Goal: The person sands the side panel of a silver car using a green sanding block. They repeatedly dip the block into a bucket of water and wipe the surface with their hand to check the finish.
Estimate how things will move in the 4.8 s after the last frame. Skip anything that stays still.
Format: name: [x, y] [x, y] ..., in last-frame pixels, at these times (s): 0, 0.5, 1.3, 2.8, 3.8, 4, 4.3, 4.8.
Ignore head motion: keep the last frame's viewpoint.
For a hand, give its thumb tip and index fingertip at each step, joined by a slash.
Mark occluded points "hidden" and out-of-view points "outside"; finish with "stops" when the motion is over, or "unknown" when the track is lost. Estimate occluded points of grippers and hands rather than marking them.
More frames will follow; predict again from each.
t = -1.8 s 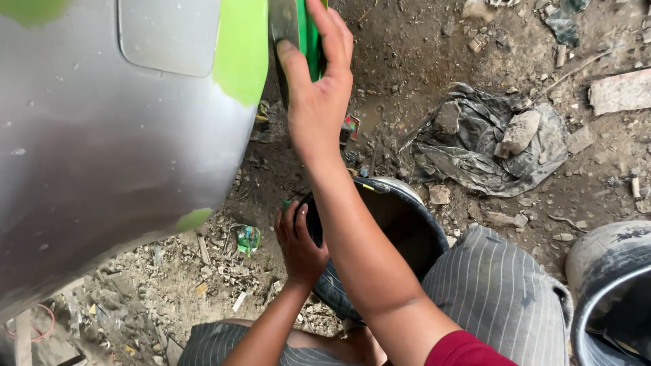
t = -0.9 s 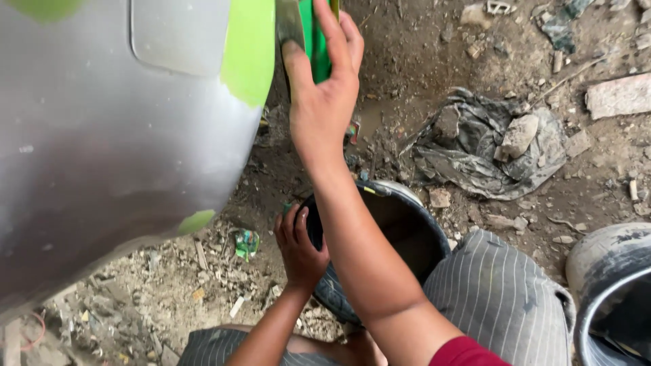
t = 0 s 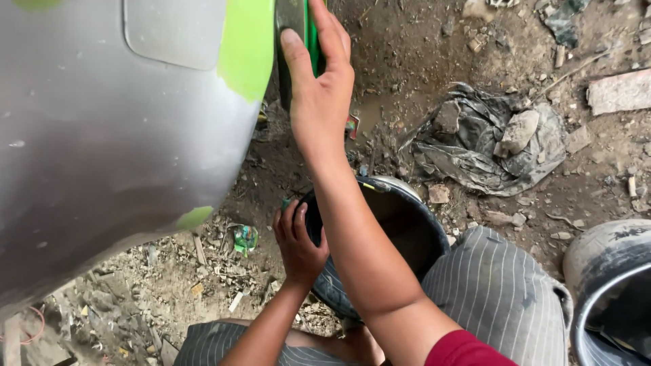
green sanding block wrapped in sandpaper: [302, 41] [300, 43] [302, 52] [314, 47] [309, 46] [309, 47] [303, 40] [301, 38]

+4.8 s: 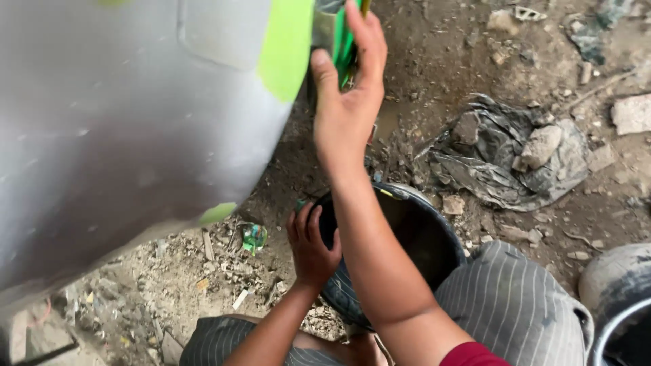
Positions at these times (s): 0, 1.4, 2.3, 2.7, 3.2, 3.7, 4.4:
green sanding block wrapped in sandpaper: [334, 41] [328, 46] [337, 54] [334, 50] [332, 53] [328, 39] [333, 45]

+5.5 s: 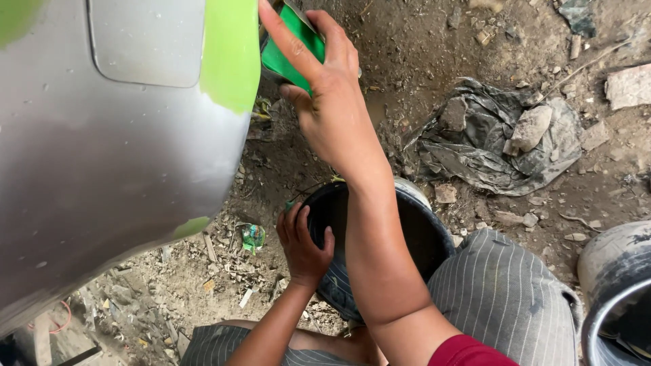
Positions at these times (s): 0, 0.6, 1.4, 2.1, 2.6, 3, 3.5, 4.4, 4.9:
green sanding block wrapped in sandpaper: [292, 51] [279, 104] [274, 112] [274, 108] [335, 186] [421, 245] [330, 126] outside [292, 33]
left hand: [326, 229]/[307, 208] [327, 226]/[307, 206] [327, 226]/[302, 204] [328, 227]/[304, 206] [315, 209]/[315, 192] [331, 196]/[329, 183] [348, 187]/[342, 174] [355, 189]/[350, 177] [353, 186]/[348, 175]
right hand: [296, 102]/[266, 20] [282, 142]/[261, 74] [258, 144]/[250, 102] [288, 143]/[242, 78] [339, 215]/[332, 171] [396, 238]/[404, 228] [301, 136]/[336, 63] outside [264, 20]/outside

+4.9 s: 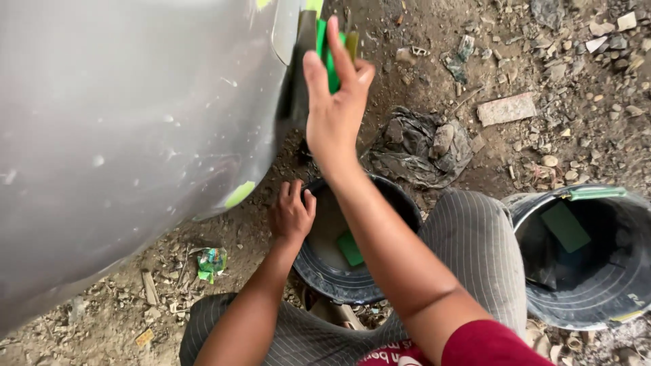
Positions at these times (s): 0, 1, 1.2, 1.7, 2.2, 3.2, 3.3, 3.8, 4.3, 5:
green sanding block wrapped in sandpaper: [319, 63] [315, 83] [321, 36] [320, 52] [316, 50] [309, 88] [317, 60] [300, 90] [301, 85] [320, 40]
right hand: [308, 53]/[332, 19] [302, 82]/[326, 44] [318, 27]/[336, 9] [308, 50]/[323, 21] [313, 30]/[328, 16] [307, 68]/[327, 28] [311, 58]/[327, 26] [297, 80]/[322, 45] [297, 75]/[322, 43] [313, 36]/[333, 8]

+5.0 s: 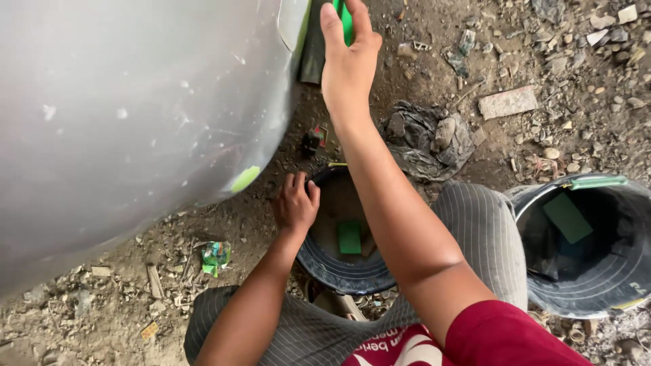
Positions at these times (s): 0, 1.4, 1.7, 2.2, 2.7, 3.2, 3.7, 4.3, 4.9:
green sanding block wrapped in sandpaper: [328, 30] [317, 65] [320, 36] [321, 33] [323, 42] [322, 37] [333, 15] stops
right hand: [322, 26]/outside [311, 50]/[329, 10] [317, 31]/[328, 7] [314, 27]/outside [317, 31]/[331, 6] [320, 19]/outside [321, 6]/outside [322, 10]/outside [326, 12]/outside

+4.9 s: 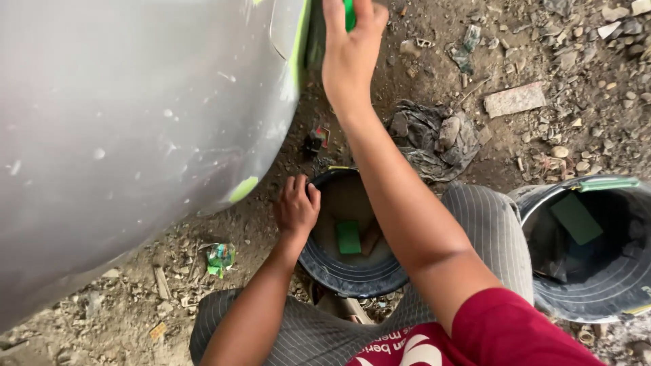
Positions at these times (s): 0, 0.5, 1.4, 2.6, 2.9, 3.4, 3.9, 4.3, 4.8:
green sanding block wrapped in sandpaper: [334, 20] [312, 108] [406, 75] [384, 76] [381, 80] [385, 77] stops
left hand: [309, 185]/[304, 181] [311, 188]/[301, 170] [334, 148]/[332, 146] [294, 152]/[297, 108] [303, 147]/[314, 105] [287, 158]/[301, 118] [300, 150]/[315, 111] [303, 136]/[315, 94] [310, 138]/[316, 97]
right hand: [325, 14]/outside [301, 99]/[317, 61] [423, 59]/[414, 39] [403, 59]/[392, 45] [398, 60]/[386, 48] [406, 57]/[392, 46] stops

